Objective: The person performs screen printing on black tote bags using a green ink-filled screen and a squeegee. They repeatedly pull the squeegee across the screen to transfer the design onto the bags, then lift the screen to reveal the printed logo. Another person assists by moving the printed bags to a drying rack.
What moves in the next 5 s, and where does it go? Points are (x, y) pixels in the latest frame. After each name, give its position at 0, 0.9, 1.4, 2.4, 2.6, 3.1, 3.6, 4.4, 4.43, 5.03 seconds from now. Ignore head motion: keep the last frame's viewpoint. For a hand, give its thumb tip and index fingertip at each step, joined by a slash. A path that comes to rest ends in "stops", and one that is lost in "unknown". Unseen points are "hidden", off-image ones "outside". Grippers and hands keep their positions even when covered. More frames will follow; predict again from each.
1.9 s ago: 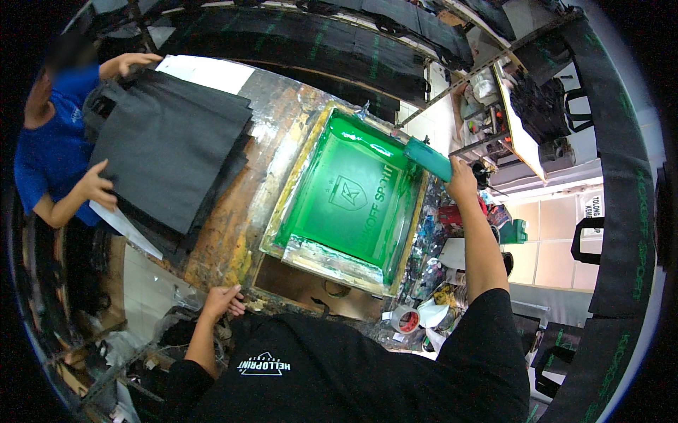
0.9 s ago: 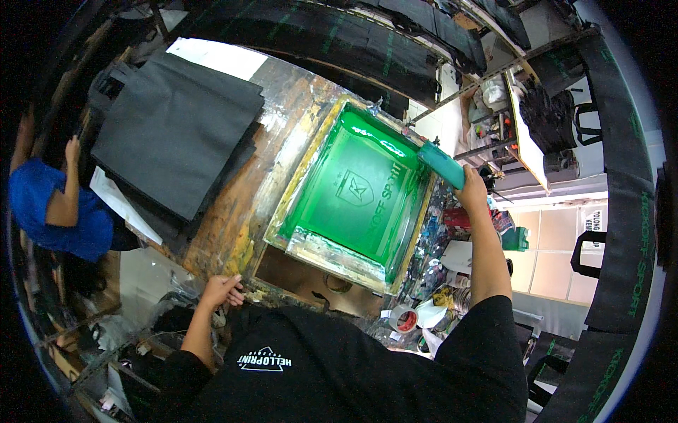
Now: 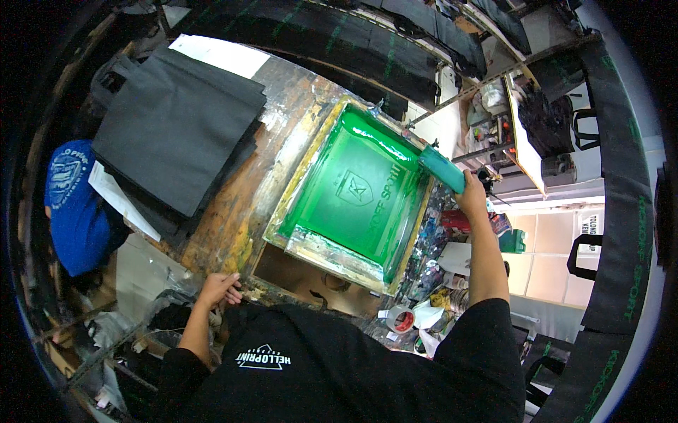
green plastic ink container: (442, 169) (442, 175) (442, 174) (442, 175) (441, 176) (442, 181) (442, 195) (443, 188) (444, 188) (441, 194)
right hand: (456, 192)/(465, 173) (458, 197)/(465, 179) (456, 196)/(463, 179) (453, 198)/(463, 181) (454, 200)/(463, 182) (448, 207)/(462, 193) (435, 217)/(451, 213) (436, 207)/(455, 205) stops

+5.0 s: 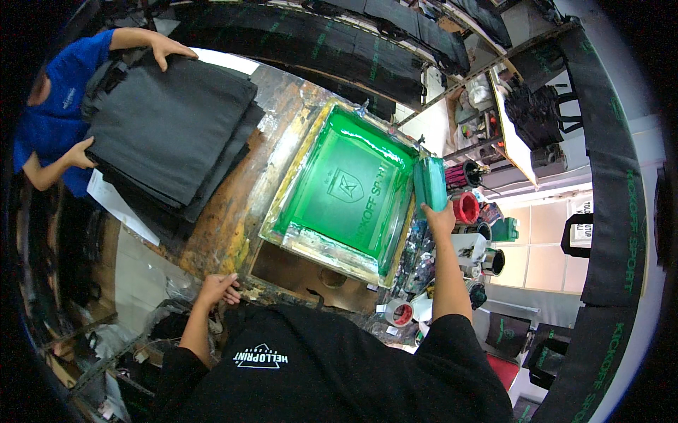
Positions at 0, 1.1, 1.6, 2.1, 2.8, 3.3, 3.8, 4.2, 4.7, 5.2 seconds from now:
green plastic ink container: (430, 187) (419, 194) (437, 228) (447, 327) (446, 320) (442, 270) (445, 268) (453, 278) stops
wood-framed green printing screen: (343, 190) (343, 190) (343, 190) (343, 190) (343, 190) (343, 190) (343, 190) (343, 190) (356, 190) (383, 169)
wooden squeegee: (332, 245) (332, 245) (332, 245) (332, 245) (332, 245) (332, 245) (332, 245) (332, 245) (330, 244) (397, 178)
left hand: (234, 274)/(236, 286) (234, 272)/(237, 284) (258, 288)/(246, 294) (396, 305)/(426, 279) (411, 296)/(441, 272) (295, 309)/(288, 286) (287, 309)/(278, 286) (288, 264)/(285, 252) (283, 217)/(298, 227) (330, 235)/(330, 194)
right hand: (424, 204)/(444, 201) (437, 199)/(417, 199) (404, 249)/(417, 231) (391, 300)/(421, 279) (408, 304)/(434, 292) (408, 269)/(426, 272) (414, 265)/(434, 274) (392, 277)/(414, 277) (341, 262)/(344, 246) (387, 189)/(414, 182)

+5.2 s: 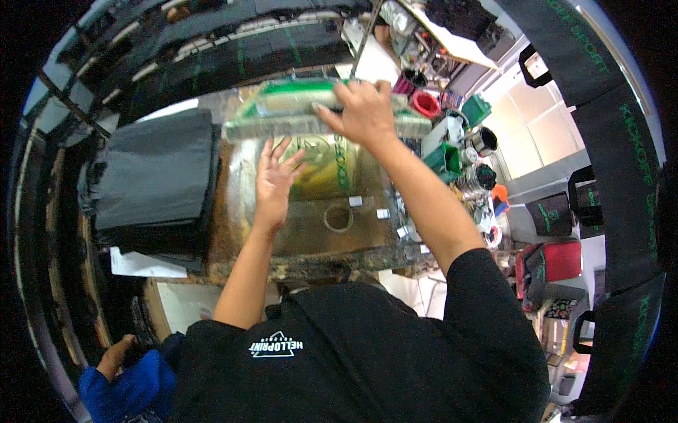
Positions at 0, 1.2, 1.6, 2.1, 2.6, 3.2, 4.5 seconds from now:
wood-framed green printing screen: (323, 109) (318, 104) (315, 109) (319, 109) (310, 83) (326, 91) (328, 87)
wooden squeegee: (323, 100) (319, 77) (321, 111) (321, 112) (317, 56) (327, 57) (327, 54)
black tote bag: (151, 172) (151, 172) (151, 172) (154, 173) (212, 166) (289, 160) (307, 154)
left hand: (293, 168)/(286, 146) (386, 239)/(386, 223) (204, 226)/(178, 217) (193, 209)/(184, 210) (285, 194)/(290, 184) (339, 233)/(325, 197) (354, 239)/(337, 200)
right hand: (319, 111)/(339, 95) (315, 87)/(338, 74) (321, 123)/(341, 108) (331, 121)/(347, 104) (320, 62)/(344, 55) (317, 62)/(344, 56) (346, 54)/(364, 38)

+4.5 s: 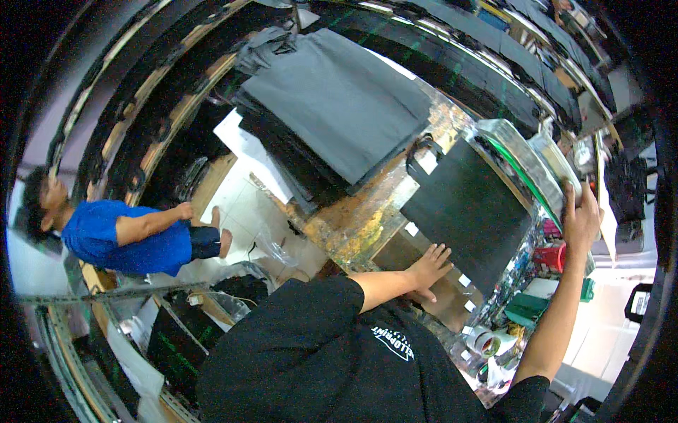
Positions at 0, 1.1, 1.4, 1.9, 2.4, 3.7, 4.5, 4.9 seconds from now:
wood-framed green printing screen: (524, 180) (464, 216) (458, 216) (458, 219) (469, 215) (460, 218) (472, 216) (472, 216)
wooden squeegee: (558, 169) (502, 191) (504, 171) (503, 173) (462, 251) (506, 166) (504, 167) (500, 172)
left hand: (435, 301)/(451, 262) (395, 216)/(391, 230) (389, 221)/(380, 235) (388, 223)/(383, 236) (397, 218)/(392, 229) (393, 214)/(387, 239) (501, 166)/(495, 147) (492, 171)/(483, 155)
right hand: (570, 186)/(584, 183) (511, 210)/(515, 199) (510, 184)/(514, 171) (506, 189)/(513, 174) (462, 269)/(475, 251) (509, 181)/(517, 163) (505, 181)/(507, 169) (507, 195)/(514, 184)

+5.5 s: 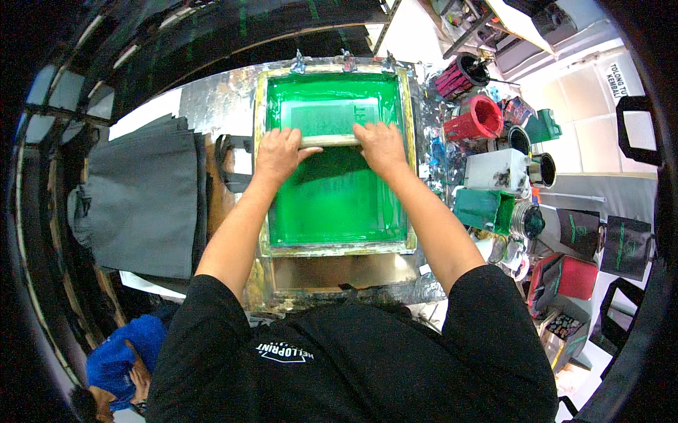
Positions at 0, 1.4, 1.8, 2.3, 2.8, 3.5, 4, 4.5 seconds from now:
wood-framed green printing screen: (335, 164) (335, 164) (336, 164) (338, 158) (342, 119) (331, 89) (339, 79) (368, 74)
wooden squeegee: (331, 141) (337, 238) (336, 240) (336, 236) (331, 105) (320, 53) (313, 51) (348, 57)
black tote bag: hidden hidden hidden hidden (326, 232) (333, 160) (190, 235) (145, 222)
left hand: (316, 150)/(293, 144) (294, 256)/(261, 229) (282, 254)/(258, 230) (276, 247)/(244, 222) (237, 186)/(197, 160) (276, 203)/(261, 193) (115, 258)/(105, 240) (103, 288)/(96, 298)
right hand: (364, 141)/(357, 133) (363, 249)/(359, 233) (362, 251)/(352, 238) (366, 244)/(360, 227) (347, 124)/(395, 86) (335, 60)/(401, 35) (347, 62)/(403, 42) (366, 68)/(418, 52)

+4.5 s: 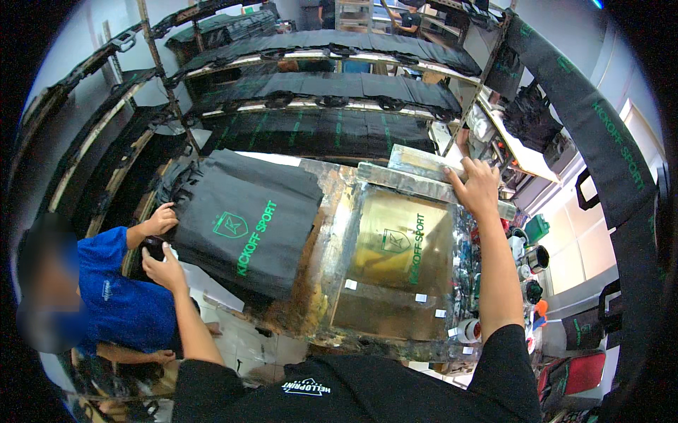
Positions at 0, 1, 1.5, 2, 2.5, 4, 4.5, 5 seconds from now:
wood-framed green printing screen: (429, 186) (419, 181) (418, 186) (415, 183) (413, 183) (394, 240) stops
wooden squeegee: (436, 166) (429, 157) (430, 161) (428, 156) (431, 156) (399, 254) (392, 264) (393, 196)
black tote bag: (244, 225) (168, 353) hidden hidden hidden hidden hidden hidden
black tote bag: (241, 211) (238, 209) (233, 211) (308, 229) (373, 247) hidden hidden hidden
left hand: (158, 248)/(142, 251) (284, 247)/(282, 248) (281, 243)/(280, 243) (374, 246)/(370, 243) (388, 317)/(387, 283) (322, 274)/(339, 284) (324, 276)/(335, 290) (321, 280)/(332, 298)
right hand: (444, 170)/(460, 168) (442, 162)/(459, 161) (439, 163)/(456, 164) (437, 158)/(454, 159) (436, 156)/(454, 154) (416, 270)/(419, 250) (413, 270)/(409, 259) (405, 207)/(406, 189)

